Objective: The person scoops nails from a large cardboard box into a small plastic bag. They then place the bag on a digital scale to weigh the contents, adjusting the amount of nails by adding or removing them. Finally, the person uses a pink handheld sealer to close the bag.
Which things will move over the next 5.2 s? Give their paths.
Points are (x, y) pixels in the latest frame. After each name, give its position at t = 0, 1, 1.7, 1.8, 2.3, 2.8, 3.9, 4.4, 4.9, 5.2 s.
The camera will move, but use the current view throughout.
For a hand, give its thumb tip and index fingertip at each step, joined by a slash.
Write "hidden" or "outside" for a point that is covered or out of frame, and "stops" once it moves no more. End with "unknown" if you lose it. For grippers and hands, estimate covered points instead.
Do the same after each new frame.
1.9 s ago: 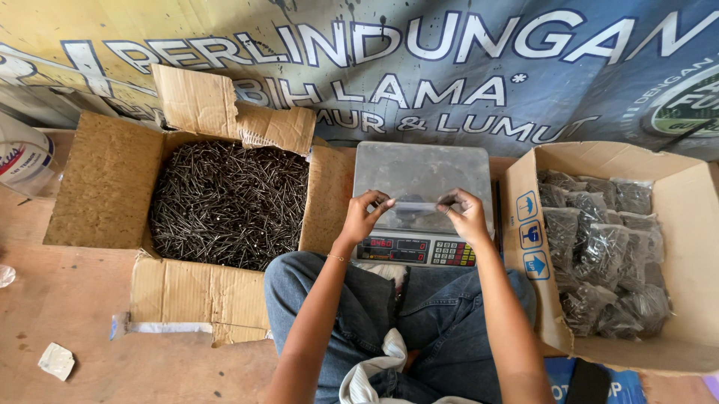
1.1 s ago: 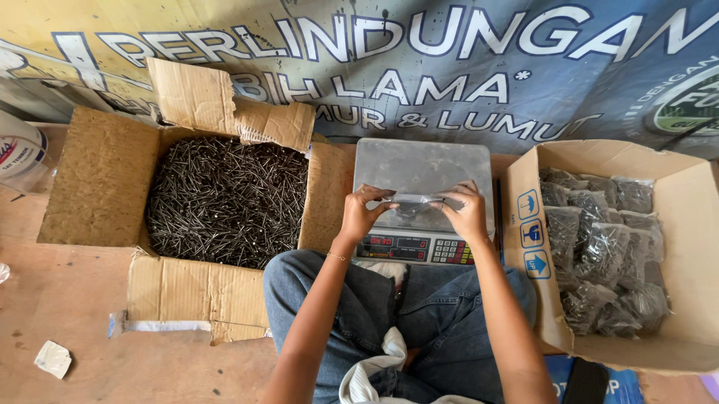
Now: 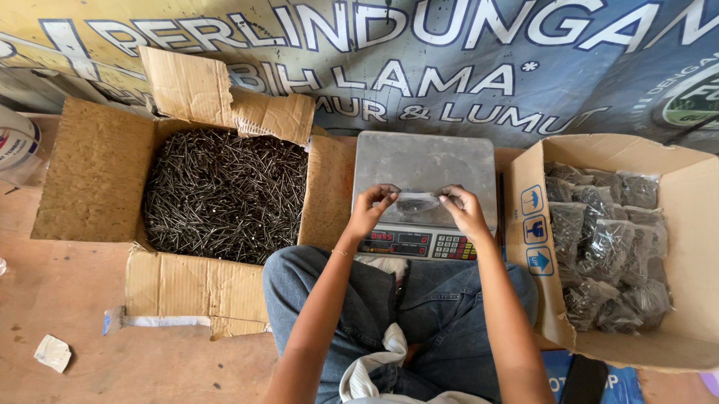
left hand: (400, 195)/(400, 191) (399, 200)/(397, 200) (406, 209)/(399, 184) (410, 217)/(406, 181) (411, 208)/(412, 193) (412, 189)/(408, 179) (406, 199)/(408, 196) (398, 192)/(402, 193) (394, 187)/(384, 175) (397, 193)/(396, 188)
right hand: (437, 195)/(435, 192) (431, 200)/(436, 199) (433, 197)/(434, 194) (434, 197)/(436, 194) (429, 199)/(434, 193) (413, 203)/(421, 194) (427, 197)/(424, 192) (433, 189)/(437, 186) (436, 191)/(428, 191) (430, 198)/(433, 188)

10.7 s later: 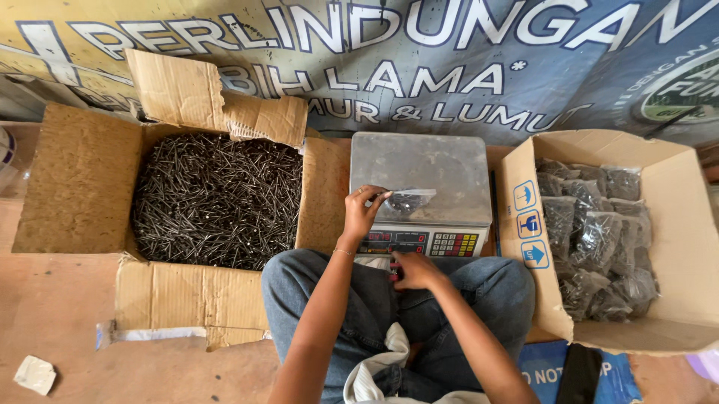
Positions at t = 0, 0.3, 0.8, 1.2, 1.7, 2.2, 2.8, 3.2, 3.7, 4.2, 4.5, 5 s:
small clear plastic bag of nails: (407, 202) (407, 201) (401, 202) (399, 201) (393, 200) (392, 198) (391, 197) (390, 195) (387, 198) stops
pink handheld stapler: (394, 272) (418, 239) (430, 210) (426, 201) (408, 191) (401, 193) (406, 189) (400, 191) (401, 189) stops
left hand: (390, 193)/(387, 193) (391, 192)/(388, 193) (390, 192)/(388, 192) (389, 192)/(389, 194) (389, 192)/(387, 192) (390, 190)/(387, 190) (391, 188)/(388, 189) (389, 188)/(387, 188) (388, 191)/(387, 189) (388, 192)/(383, 187) (387, 190)/(382, 186) (398, 206)/(391, 183)
right hand: (395, 287)/(393, 257) (420, 247)/(421, 216) (428, 213)/(430, 200) (424, 199)/(437, 194) (407, 190)/(403, 195) (396, 194)/(395, 194) (411, 185)/(400, 185) (404, 211)/(398, 189) (397, 210)/(401, 187) (397, 208)/(402, 186) (394, 204)/(401, 185) (394, 200)/(406, 184)

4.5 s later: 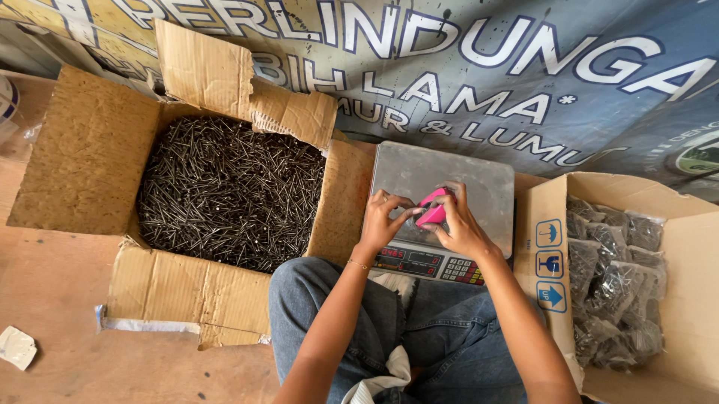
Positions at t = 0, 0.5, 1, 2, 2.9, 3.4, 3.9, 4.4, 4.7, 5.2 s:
small clear plastic bag of nails: (416, 217) (409, 218) (414, 217) (436, 221) (442, 223) (441, 223) (445, 218) stops
pink handheld stapler: (433, 209) (433, 206) (440, 208) (481, 217) (478, 215) (493, 218) (476, 199) (475, 206) (473, 208) (467, 210)
left hand: (420, 211)/(415, 206) (426, 227)/(422, 202) (423, 225)/(421, 198) (429, 210)/(424, 204) (443, 219)/(447, 205) (446, 214)/(443, 209) (450, 214)/(445, 213) (449, 212)/(446, 212) (449, 211)/(444, 213) (446, 217)/(443, 214)
right hand: (423, 226)/(434, 207) (423, 221)/(439, 206) (432, 210)/(451, 210) (463, 217)/(463, 213) (464, 216)/(465, 211) (478, 214)/(504, 204) (465, 203)/(488, 185) (463, 209)/(483, 186) (466, 211)/(488, 192) (485, 202)/(479, 193)

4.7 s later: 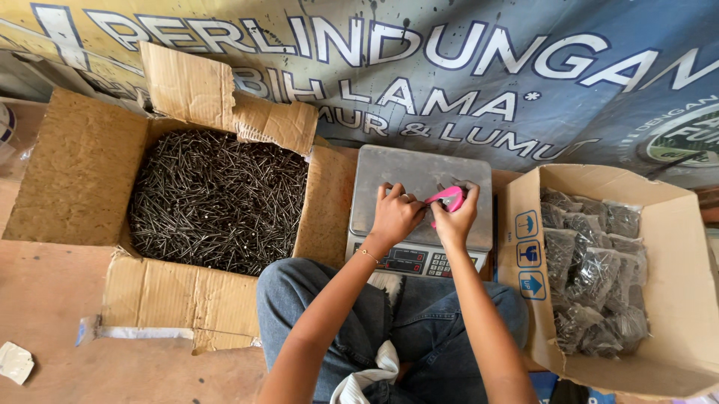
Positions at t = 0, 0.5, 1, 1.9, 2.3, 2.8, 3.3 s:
pink handheld stapler: (447, 201) (441, 203) (439, 203) (437, 202) (442, 197) (455, 217) (384, 301)
left hand: (425, 206)/(420, 208) (422, 211)/(419, 209) (420, 211)/(418, 208) (419, 230)/(416, 200) (423, 223)/(419, 199) (410, 208)/(410, 198) (403, 209)/(402, 202)
right hand: (441, 205)/(459, 185) (456, 194)/(451, 187) (451, 199)/(447, 188) (455, 194)/(444, 190) (435, 190)/(444, 188) (455, 199)/(461, 198) (381, 293)/(380, 270)

